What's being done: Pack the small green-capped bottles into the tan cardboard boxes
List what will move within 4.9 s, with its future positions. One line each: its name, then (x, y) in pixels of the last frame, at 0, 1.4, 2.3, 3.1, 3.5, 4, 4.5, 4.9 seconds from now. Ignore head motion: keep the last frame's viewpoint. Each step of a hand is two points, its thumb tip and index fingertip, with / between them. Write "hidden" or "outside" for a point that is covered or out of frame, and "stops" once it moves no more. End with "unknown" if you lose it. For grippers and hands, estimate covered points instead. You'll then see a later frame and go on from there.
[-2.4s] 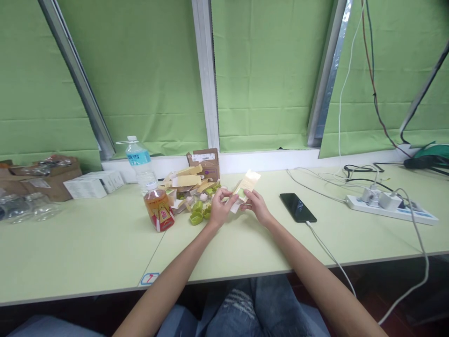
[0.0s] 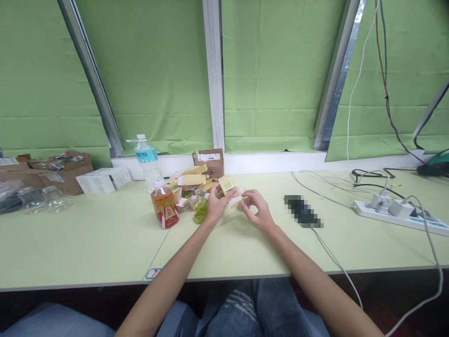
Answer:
tan cardboard box with green label: (228, 188) (236, 188) (238, 188) (238, 201) (249, 208) (254, 208) (240, 212) (237, 213)
small green-capped bottle: hidden hidden hidden (258, 187) (250, 190) (253, 189) (247, 192) (243, 194)
left hand: (235, 191)/(226, 184) (243, 204)/(235, 184) (244, 204)/(236, 185) (245, 220)/(236, 199) (247, 220)/(250, 216) (253, 220)/(254, 210) (230, 204)/(235, 207) (227, 204)/(230, 207)
right hand: (241, 204)/(240, 198) (242, 198)/(250, 199) (245, 199)/(249, 201) (257, 189)/(261, 182) (255, 189)/(251, 183) (255, 189)/(252, 184) (249, 194)/(246, 188) (244, 195)/(242, 190)

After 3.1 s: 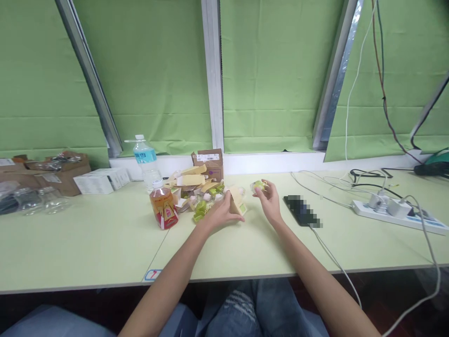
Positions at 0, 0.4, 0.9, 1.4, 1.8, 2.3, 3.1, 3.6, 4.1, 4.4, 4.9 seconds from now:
tan cardboard box with green label: (238, 201) (249, 208) (254, 208) (239, 212) (237, 213) (238, 211) (237, 211) (242, 210) stops
small green-capped bottle: (257, 187) (249, 190) (252, 188) (246, 192) (242, 194) (239, 198) hidden hidden hidden hidden hidden
left hand: (245, 220)/(236, 199) (246, 220)/(250, 216) (253, 219)/(253, 210) (229, 204)/(235, 207) (227, 204)/(230, 207) (228, 205)/(232, 205) (230, 204)/(236, 204) (239, 208)/(240, 202) (240, 202)/(239, 205) (239, 200)/(242, 206) (240, 198)/(241, 206)
right hand: (256, 189)/(260, 182) (255, 189)/(251, 183) (255, 189)/(252, 184) (248, 194)/(246, 188) (244, 195)/(241, 190) (242, 207)/(238, 193) (243, 204)/(237, 200) (245, 202)/(247, 201) (242, 205)/(239, 200) (241, 204)/(240, 202) (240, 204)/(237, 206)

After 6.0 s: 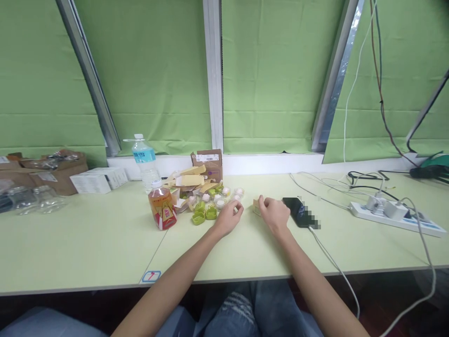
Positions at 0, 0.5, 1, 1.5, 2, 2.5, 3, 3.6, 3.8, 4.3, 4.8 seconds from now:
tan cardboard box with green label: (257, 206) (256, 191) stops
green plastic cap: hidden hidden hidden (242, 221) (245, 217) (245, 209) stops
left hand: (242, 208)/(243, 211) (231, 199)/(230, 199) (214, 201)/(211, 205) (214, 205)/(215, 205) (212, 205)/(215, 207) (240, 204)/(242, 205) (243, 209)/(247, 211) (240, 210)/(241, 217) (243, 209)/(245, 213) (244, 211)/(247, 212) (240, 212)/(244, 216)
right hand: (262, 197)/(264, 208) (252, 210)/(249, 208) (237, 214)/(232, 208) (228, 225)/(229, 212) (237, 227)/(240, 213) (243, 216)/(240, 204) (242, 214)/(237, 207) stops

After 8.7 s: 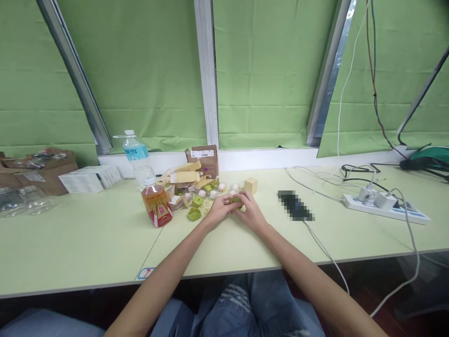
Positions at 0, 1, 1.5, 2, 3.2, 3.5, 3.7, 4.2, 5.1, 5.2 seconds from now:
right hand: (234, 208)/(231, 198) (234, 207)/(231, 197) (233, 207)/(231, 198) (232, 207)/(231, 197) (235, 209)/(230, 201) (234, 208)/(232, 199) (233, 209)/(229, 200) (233, 209)/(230, 197) (239, 198)/(240, 202) (240, 197)/(242, 200)

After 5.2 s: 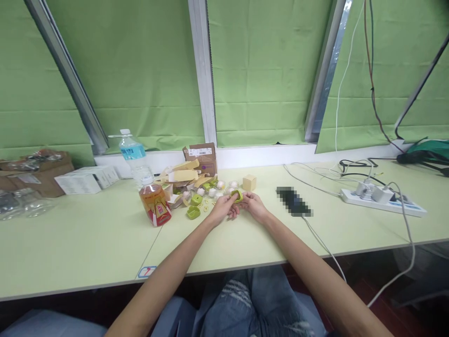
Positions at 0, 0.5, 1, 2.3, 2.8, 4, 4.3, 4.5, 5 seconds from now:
green plastic cap: (238, 196) (248, 190) (247, 191) (247, 192) (242, 189) (239, 194) stops
small clear bottle with white top: hidden hidden (227, 198) (219, 190) (232, 190) (234, 194) stops
left hand: (239, 194)/(238, 204) (226, 200)/(228, 193) (231, 200)/(229, 195) (225, 188)/(224, 189) (238, 189)/(236, 185) (238, 192)/(235, 190) (238, 194)/(236, 191) (239, 195)/(238, 193) (236, 191)/(235, 190)
right hand: (239, 194)/(241, 197) (251, 192)/(247, 191) (249, 192)/(246, 191) (250, 192)/(247, 191) (245, 186)/(242, 187) (240, 193)/(237, 188) stops

